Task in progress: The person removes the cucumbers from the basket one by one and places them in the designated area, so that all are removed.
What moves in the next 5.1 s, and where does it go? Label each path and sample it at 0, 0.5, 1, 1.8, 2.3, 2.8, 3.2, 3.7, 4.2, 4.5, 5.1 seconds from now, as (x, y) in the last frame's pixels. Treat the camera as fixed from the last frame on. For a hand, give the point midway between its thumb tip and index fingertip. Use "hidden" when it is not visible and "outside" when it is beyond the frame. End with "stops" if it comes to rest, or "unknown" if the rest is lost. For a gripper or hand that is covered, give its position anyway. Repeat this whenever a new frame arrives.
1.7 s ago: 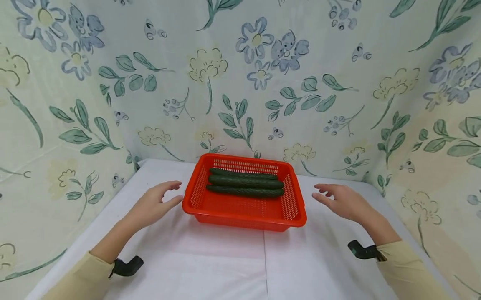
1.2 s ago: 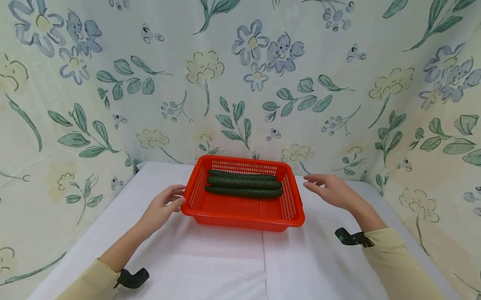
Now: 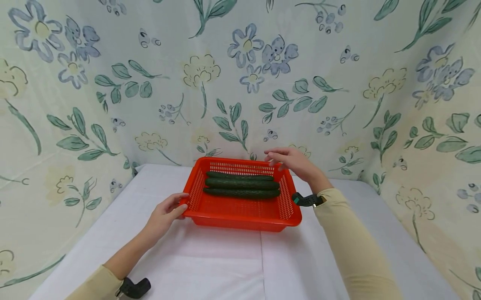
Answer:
right hand: (270, 155) (261, 156) (253, 163) (254, 176) (253, 182) (254, 184) (250, 184) (254, 183) (254, 180) (252, 180) (250, 185)

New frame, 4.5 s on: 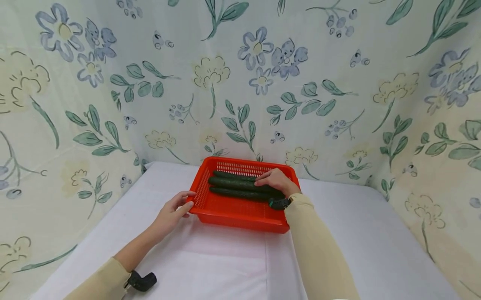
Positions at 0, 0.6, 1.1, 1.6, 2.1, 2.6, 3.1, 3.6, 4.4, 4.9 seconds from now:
right hand: (259, 181) (256, 185) (255, 188) stops

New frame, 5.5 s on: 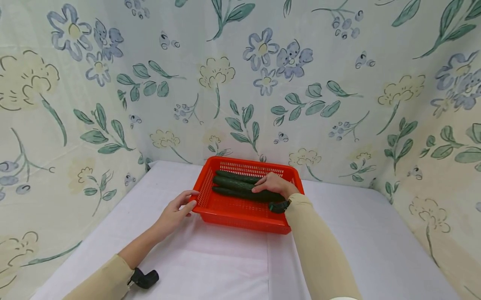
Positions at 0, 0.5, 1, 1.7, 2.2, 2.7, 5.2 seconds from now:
dark green cucumber: (250, 187) (250, 186) (252, 183) (260, 166) (279, 161) (303, 162) hidden
right hand: (256, 189) (256, 189) (257, 183) (268, 170) (286, 164) (310, 164) unknown

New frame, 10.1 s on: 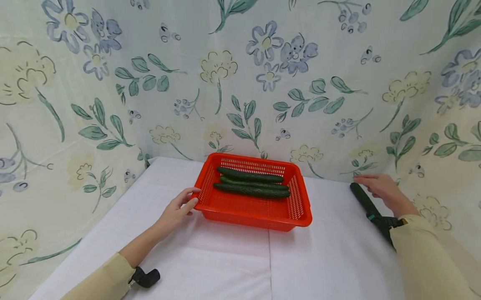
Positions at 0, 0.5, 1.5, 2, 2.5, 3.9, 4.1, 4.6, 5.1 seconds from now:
right hand: (359, 179) (346, 168) (307, 156) (289, 158) (277, 161) (270, 174) (269, 175) (268, 176) (269, 179)

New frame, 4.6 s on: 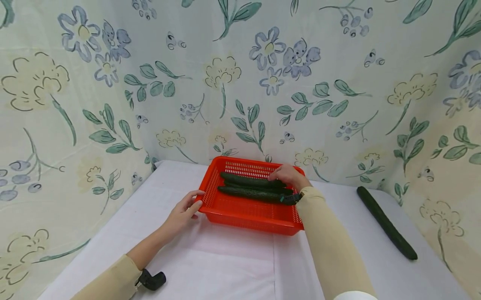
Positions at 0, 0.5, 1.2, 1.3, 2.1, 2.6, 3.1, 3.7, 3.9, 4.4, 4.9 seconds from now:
right hand: (272, 179) (273, 182) (272, 188) (271, 188) (267, 182) (266, 184) (265, 185) (264, 185) (264, 186) (264, 186) (264, 180)

